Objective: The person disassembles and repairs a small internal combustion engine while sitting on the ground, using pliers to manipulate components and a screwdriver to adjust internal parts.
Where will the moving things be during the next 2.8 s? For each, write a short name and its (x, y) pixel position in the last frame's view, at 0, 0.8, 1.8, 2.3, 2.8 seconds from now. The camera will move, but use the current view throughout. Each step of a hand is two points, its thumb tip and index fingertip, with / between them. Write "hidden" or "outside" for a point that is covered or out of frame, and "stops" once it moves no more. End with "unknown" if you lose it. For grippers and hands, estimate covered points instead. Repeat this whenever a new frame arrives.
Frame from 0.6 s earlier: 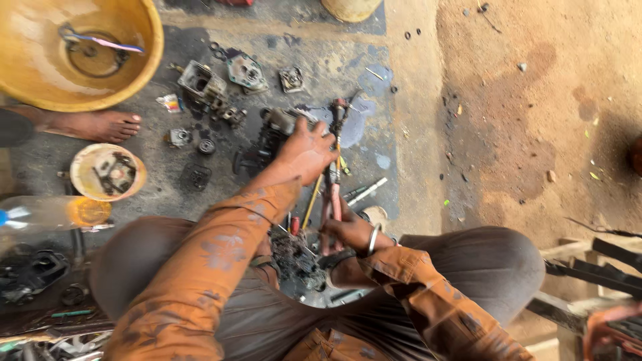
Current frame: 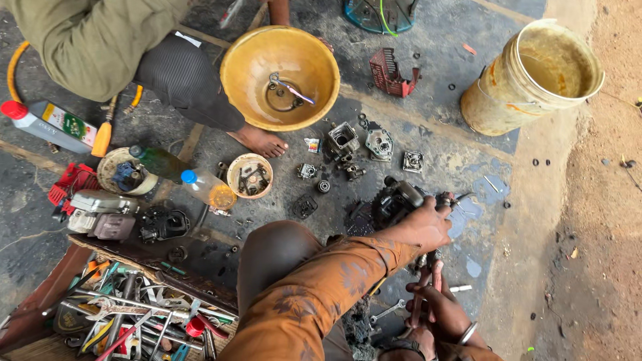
pliers with red handles: (428, 286) (423, 282) (421, 282) (417, 281) (418, 274)
left hand: (437, 240)/(434, 241) (428, 241)/(437, 241) (425, 240)/(434, 240) stops
right hand: (419, 287)/(426, 268) (411, 287)/(426, 264) (411, 280)/(411, 275) (413, 270)/(413, 269) (406, 273)/(402, 283)

